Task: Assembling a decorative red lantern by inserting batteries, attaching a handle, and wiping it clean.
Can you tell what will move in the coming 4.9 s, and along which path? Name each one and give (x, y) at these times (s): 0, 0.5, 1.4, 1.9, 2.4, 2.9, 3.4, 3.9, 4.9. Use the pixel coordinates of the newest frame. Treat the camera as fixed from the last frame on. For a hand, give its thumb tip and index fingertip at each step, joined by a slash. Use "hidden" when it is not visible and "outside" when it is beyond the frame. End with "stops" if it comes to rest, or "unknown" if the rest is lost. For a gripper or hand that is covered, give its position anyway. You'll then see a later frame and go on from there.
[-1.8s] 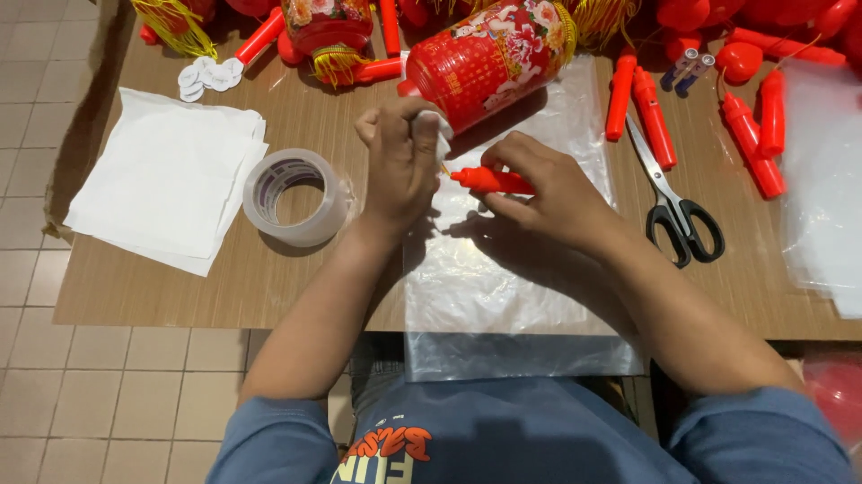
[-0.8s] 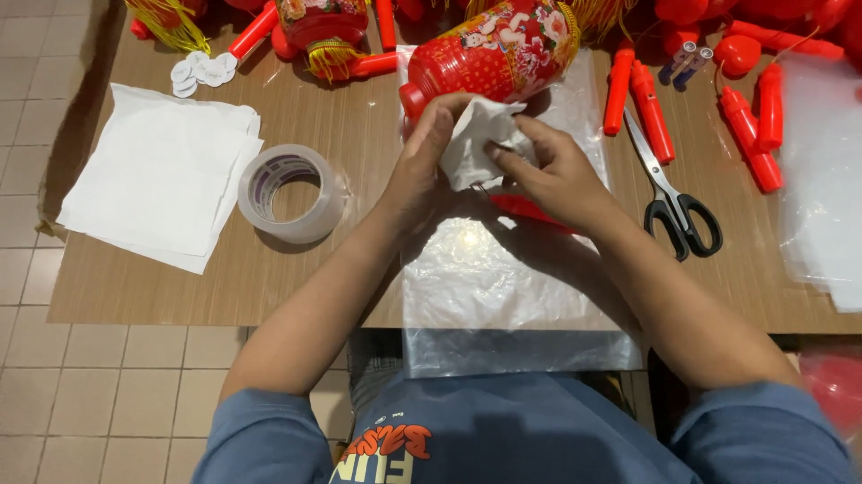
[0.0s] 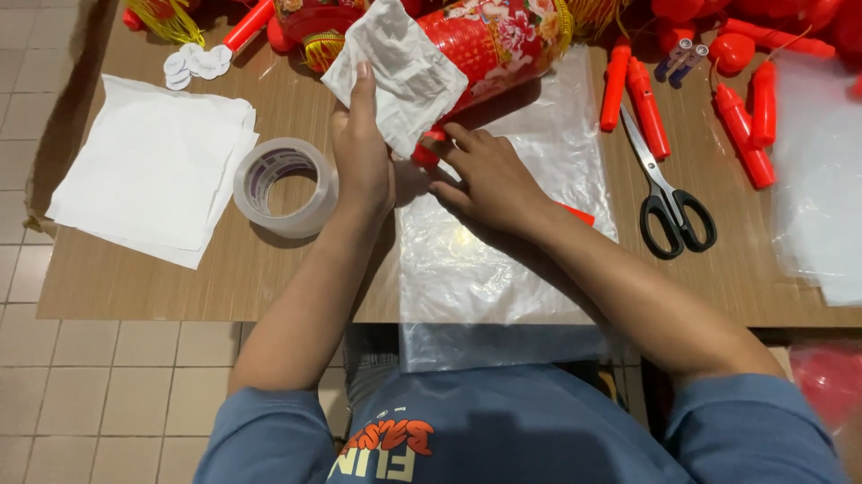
white wiping tissue: (397, 74) (362, 68) (284, 67) (282, 74) (273, 73) (247, 72) (255, 73) (339, 64) (484, 104)
small rounded red lantern cap: (428, 148) (430, 141) (396, 129) (409, 133) (400, 125) (403, 138) (406, 151) (415, 131) (473, 139)
left hand: (363, 64)/(382, 77) (320, 60)/(334, 54) (214, 57)/(226, 42) (208, 60)/(222, 43) (197, 65)/(204, 49) (173, 65)/(186, 57) (182, 65)/(192, 56) (301, 52)/(332, 60) (470, 125)/(482, 98)
right hand: (432, 187)/(425, 150) (454, 159)/(451, 136) (394, 148)/(394, 140) (413, 175)/(422, 172) (401, 167)/(417, 165) (334, 112)/(330, 119) (364, 110)/(341, 92) (416, 149)/(408, 113) (479, 150)/(468, 107)

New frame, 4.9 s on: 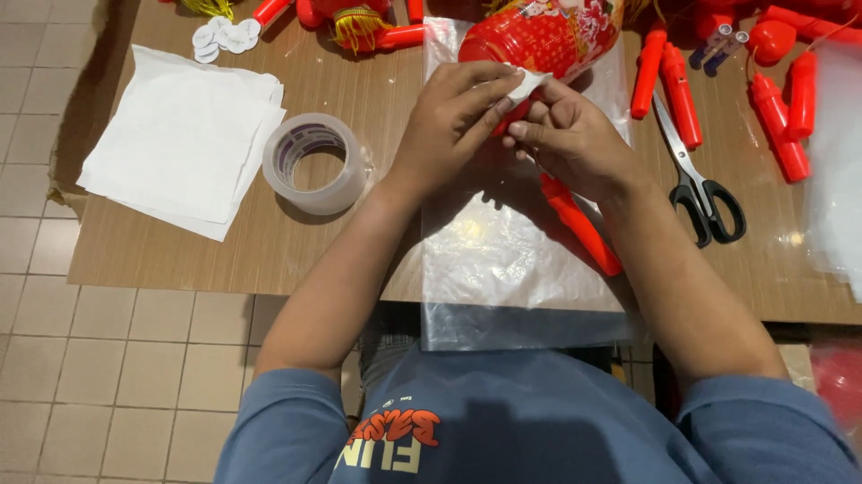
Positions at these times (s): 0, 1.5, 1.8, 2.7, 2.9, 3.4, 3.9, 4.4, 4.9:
red floral lantern: (541, 35) (524, 30) (533, 28) (538, 28) (537, 29) (538, 30) (532, 28) (535, 20) (538, 20)
white wiping tissue: (523, 85) (497, 76) (534, 111) (519, 110) (514, 117) (480, 74) (519, 92) (533, 83) (520, 74)
red stick lantern handle: (582, 226) (550, 233) (547, 238) (554, 223) (547, 232) (543, 241) (551, 226) (548, 226) (544, 233)
small rounded red lantern cap: (509, 121) (510, 100) (520, 91) (540, 91) (524, 104) (501, 121) (513, 112) (512, 117) (511, 121)
left hand: (507, 106)/(521, 78) (491, 89)/(494, 77) (526, 135)/(532, 108) (505, 118)/(514, 102) (507, 115)/(511, 97) (476, 82)/(474, 55) (515, 128)/(518, 88) (518, 124)/(531, 94) (502, 108)/(518, 74)
right hand: (514, 132)/(503, 88) (548, 88)/(504, 70) (555, 84)/(508, 73) (569, 64)/(536, 60) (543, 80)/(518, 71) (519, 109)/(498, 90) (528, 108)/(540, 75) (527, 115)/(541, 63) (518, 138)/(532, 65)

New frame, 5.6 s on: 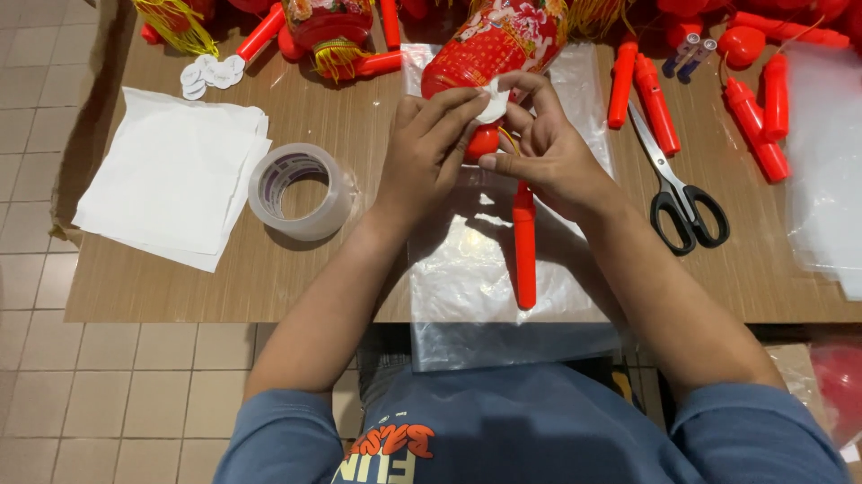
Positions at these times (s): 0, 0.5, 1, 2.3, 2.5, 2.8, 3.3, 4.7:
red floral lantern: (498, 43) (502, 43) (502, 41) (503, 72) (495, 71) (492, 76) (495, 78) (498, 89)
white wiping tissue: (493, 102) (497, 104) (488, 98) (429, 66) (427, 68) (418, 72) (418, 72) (484, 123)
red stick lantern handle: (524, 246) (529, 232) (530, 230) (535, 248) (526, 294) (520, 306) stops
small rounded red lantern cap: (482, 140) (493, 124) (505, 106) (518, 137) (507, 181) (464, 201) stops
left hand: (471, 125)/(487, 99) (480, 134)/(494, 111) (476, 133)/(488, 106) (409, 98)/(418, 71) (408, 95)/(417, 70) (400, 87)/(411, 80) (428, 93)/(437, 79) (478, 148)/(489, 126)
right hand: (483, 161)/(497, 87) (494, 143)/(520, 65) (495, 140)/(518, 66) (514, 141)/(512, 110) (499, 160)/(497, 134) (532, 107)/(538, 98) (501, 155)/(540, 34) (472, 153)/(534, 41)

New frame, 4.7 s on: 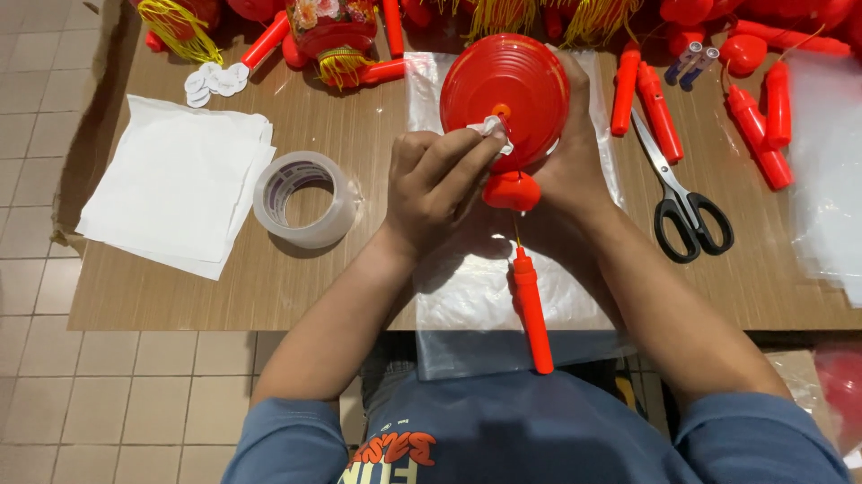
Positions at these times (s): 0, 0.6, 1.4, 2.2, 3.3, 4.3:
red floral lantern: (505, 100) (490, 118) (487, 119) (488, 114) (494, 104) (492, 108)
white wiping tissue: (492, 133) (462, 106) (479, 123) (471, 114) (486, 135) (476, 121)
left hand: (486, 157)/(497, 136) (456, 134)/(462, 111) (471, 146)/(482, 130) (475, 139)/(480, 125) (489, 154)/(491, 151) (487, 144)/(482, 136)
right hand: (479, 162)/(542, 52) (474, 181)/(526, 63) (474, 185)/(514, 71) (473, 178)/(522, 66) (479, 168)/(528, 57) (480, 168)/(512, 71)

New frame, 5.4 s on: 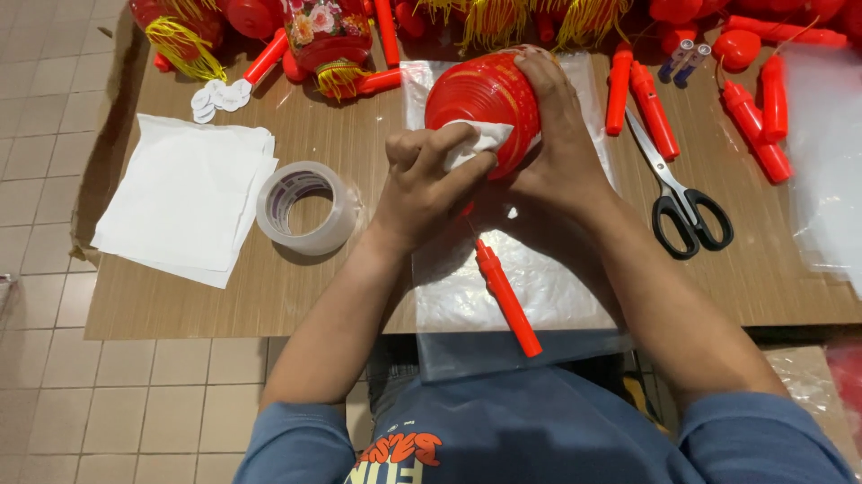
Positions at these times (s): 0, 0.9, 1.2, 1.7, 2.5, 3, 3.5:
red floral lantern: (485, 108) (485, 112) (493, 104) (485, 106) (484, 108) (483, 108) (478, 125)
white wiping tissue: (480, 140) (437, 111) (448, 117) (477, 139) (439, 115) (461, 120) (433, 105)
left hand: (479, 156)/(488, 157) (433, 127)/(440, 103) (451, 139)/(448, 108) (479, 168)/(484, 145) (445, 138)/(447, 122) (469, 149)/(470, 131) (420, 134)/(437, 107)
right hand: (478, 170)/(515, 62) (467, 175)/(517, 60) (473, 164)/(530, 54) (472, 165)/(524, 58) (474, 164)/(519, 63) (476, 162)/(505, 73) (469, 186)/(504, 74)

